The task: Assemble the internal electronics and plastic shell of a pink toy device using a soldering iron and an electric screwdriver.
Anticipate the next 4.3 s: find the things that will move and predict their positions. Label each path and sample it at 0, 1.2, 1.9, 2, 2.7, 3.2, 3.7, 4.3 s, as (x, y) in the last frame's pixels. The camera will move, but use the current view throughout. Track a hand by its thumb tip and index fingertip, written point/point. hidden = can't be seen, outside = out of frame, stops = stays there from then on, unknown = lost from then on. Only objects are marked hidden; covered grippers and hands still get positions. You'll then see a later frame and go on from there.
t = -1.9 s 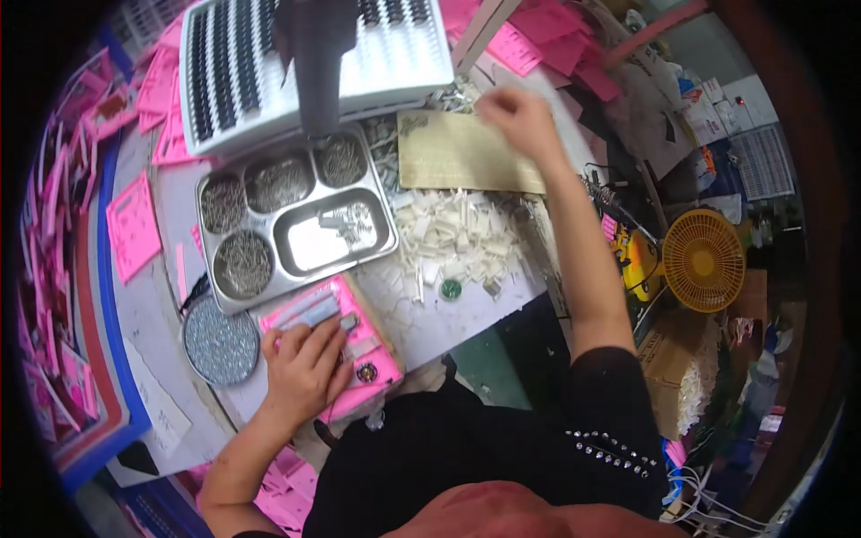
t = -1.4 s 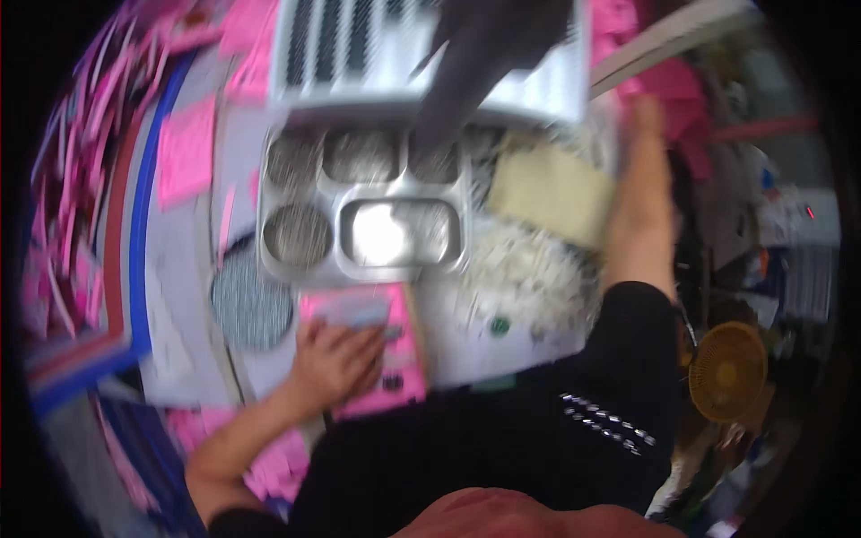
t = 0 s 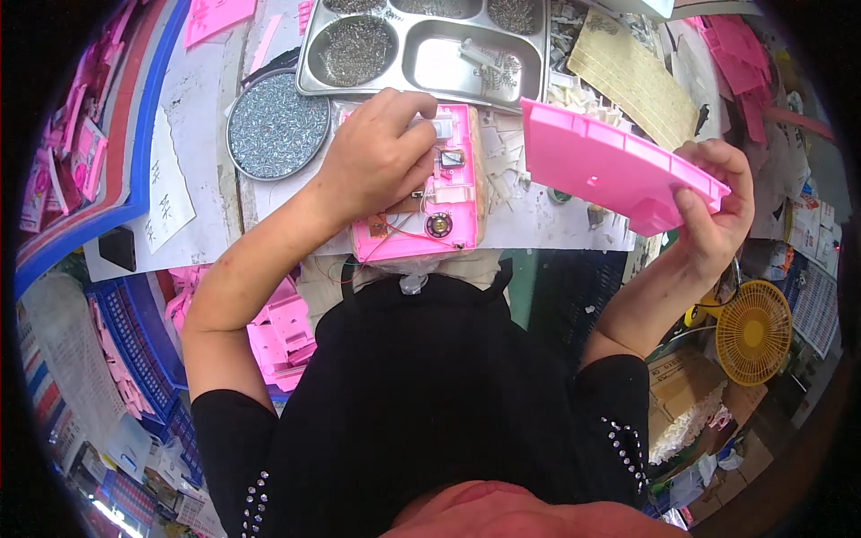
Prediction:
pink plastic back cover: (616, 167) (520, 134) (427, 176) (422, 176) (419, 176) (412, 181) (419, 178) (410, 161)
left hand: (425, 152)/(424, 140) (459, 183)/(468, 132) (400, 206)/(367, 130) (393, 208)/(363, 134) (372, 225)/(355, 182) (371, 225)/(348, 175) (390, 229)/(354, 162) (357, 202)/(331, 144)
right hand: (676, 194)/(700, 142) (575, 93)/(578, 6) (468, 225)/(498, 162) (465, 227)/(490, 164) (466, 231)/(467, 164) (460, 230)/(459, 165) (466, 231)/(473, 158) (489, 214)/(497, 154)

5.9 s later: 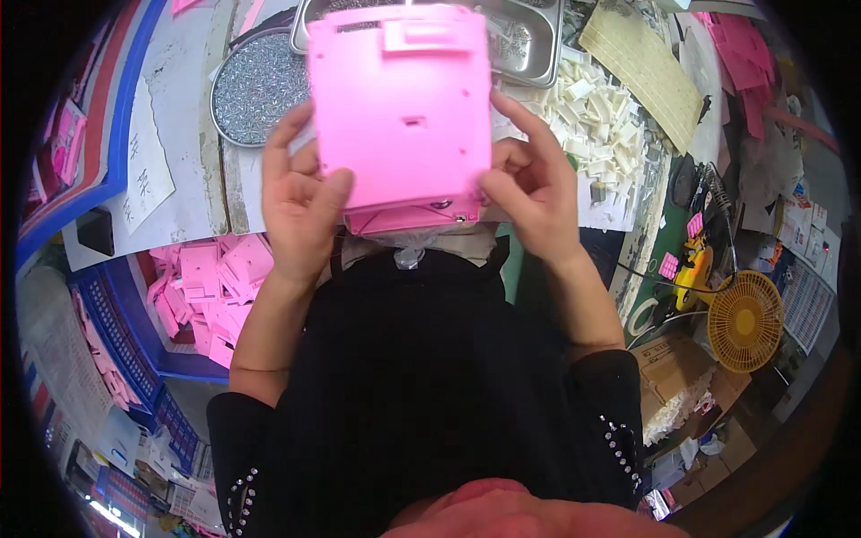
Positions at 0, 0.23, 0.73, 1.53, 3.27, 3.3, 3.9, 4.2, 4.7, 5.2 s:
pink plastic back cover: (401, 112) (430, 146) (400, 149) (412, 139) (408, 138) (407, 136) (410, 138) (410, 140) (410, 152) (410, 152)
left hand: (333, 157)/(294, 103) (380, 192)/(352, 129) (370, 201)/(338, 150) (368, 239)/(355, 240) (351, 178)/(346, 145) (352, 178)/(348, 144) (342, 189)/(340, 158) (368, 235)/(349, 229) (275, 105)/(268, 100) (260, 83)/(255, 88)
right hand: (478, 173)/(496, 106) (477, 203)/(498, 137) (452, 191)/(449, 126) (384, 229)/(352, 204) (380, 221)/(355, 137) (380, 222)/(355, 137) (389, 222)/(354, 135) (396, 230)/(348, 167) (294, 90)/(291, 77) (314, 28)/(318, 21)

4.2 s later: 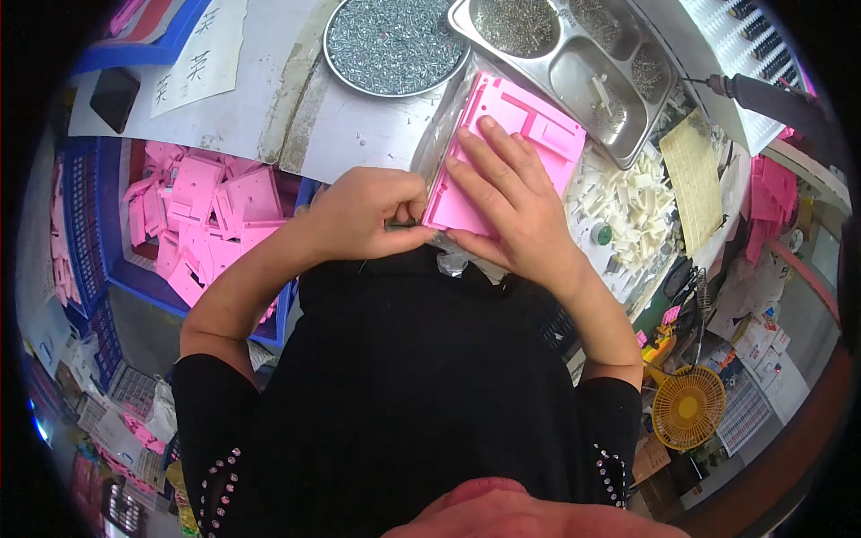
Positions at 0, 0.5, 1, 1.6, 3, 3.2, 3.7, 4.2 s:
left hand: (427, 227)/(412, 214) (394, 57)/(388, 48) (392, 28)/(381, 29) (394, 33)/(385, 31) (391, 50)/(383, 44) (380, 41)/(361, 39) (372, 82)/(359, 84) (411, 154)/(401, 151)
right hand: (457, 234)/(451, 158) (431, 56)/(433, 42) (481, 12)/(484, 8) (576, 129)/(581, 122) (448, 39)/(451, 32) (390, 17)/(399, 17) (512, 51)/(527, 35) (534, 234)/(546, 225)

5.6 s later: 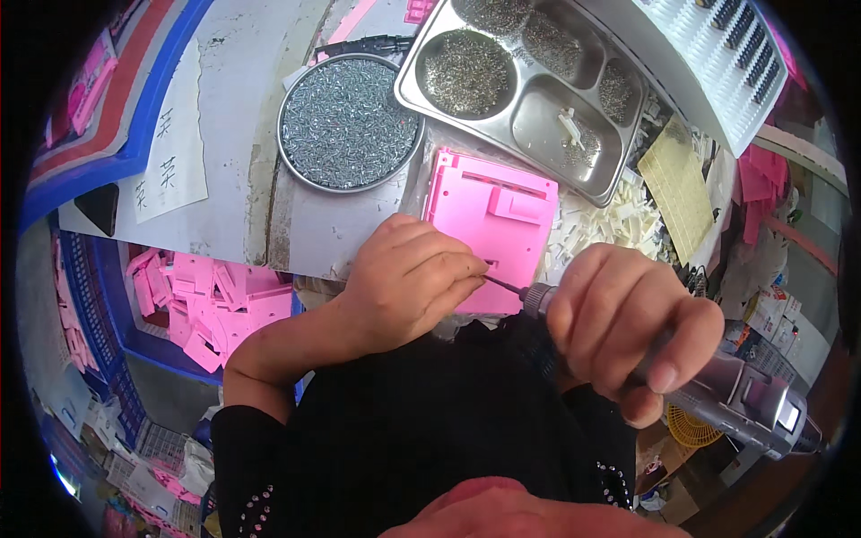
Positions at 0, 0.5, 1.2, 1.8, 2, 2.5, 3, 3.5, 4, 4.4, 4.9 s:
gray electric screwdriver: (686, 371) (686, 324) (663, 390) (592, 436) (647, 407) (685, 366) (631, 359) (684, 254) (721, 333) (695, 321) (662, 189)
left hand: (470, 278)/(475, 269) (375, 147)/(368, 125) (429, 212)/(432, 198) (483, 270)/(505, 257) (485, 272)/(506, 258) (484, 273)/(505, 259) (483, 273)/(492, 260) (485, 277)/(493, 264) (475, 257)/(484, 249) (451, 234)/(456, 226) (370, 138)/(360, 127)
right hand: (624, 424)/(649, 379) (627, 358)/(651, 289) (613, 390)/(631, 345) (526, 393)/(544, 383) (573, 399)/(583, 380) (603, 358)/(615, 336) (548, 312)/(568, 306) (586, 209)/(608, 209) (683, 376)/(696, 312) (627, 383)/(643, 309) (516, 161)/(543, 130)

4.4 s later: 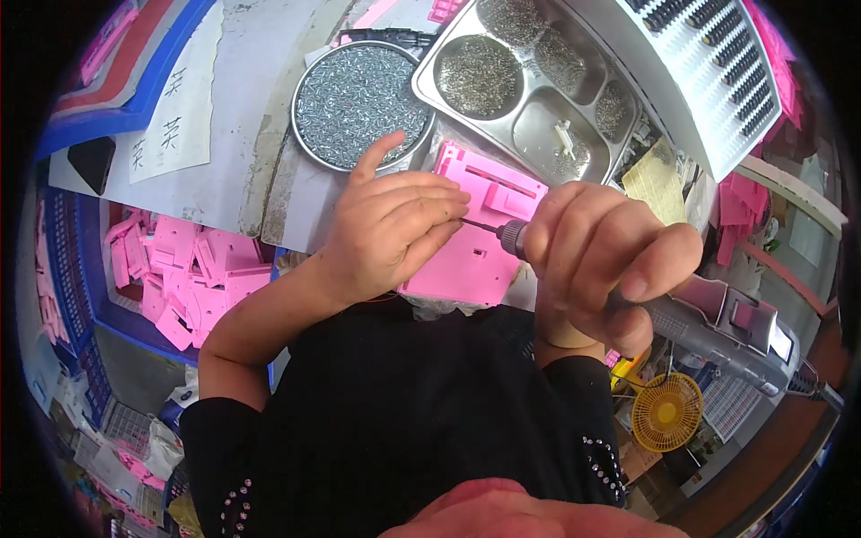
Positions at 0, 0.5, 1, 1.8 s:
gray electric screwdriver: (675, 307) (647, 195) (656, 213) (634, 340)
left hand: (450, 220)/(458, 213) (382, 121)/(375, 110) (390, 111)/(378, 110) (422, 222)/(430, 213)
right hand: (620, 350)/(636, 286) (536, 156)/(561, 134) (515, 164)/(548, 161) (571, 351)/(576, 281)

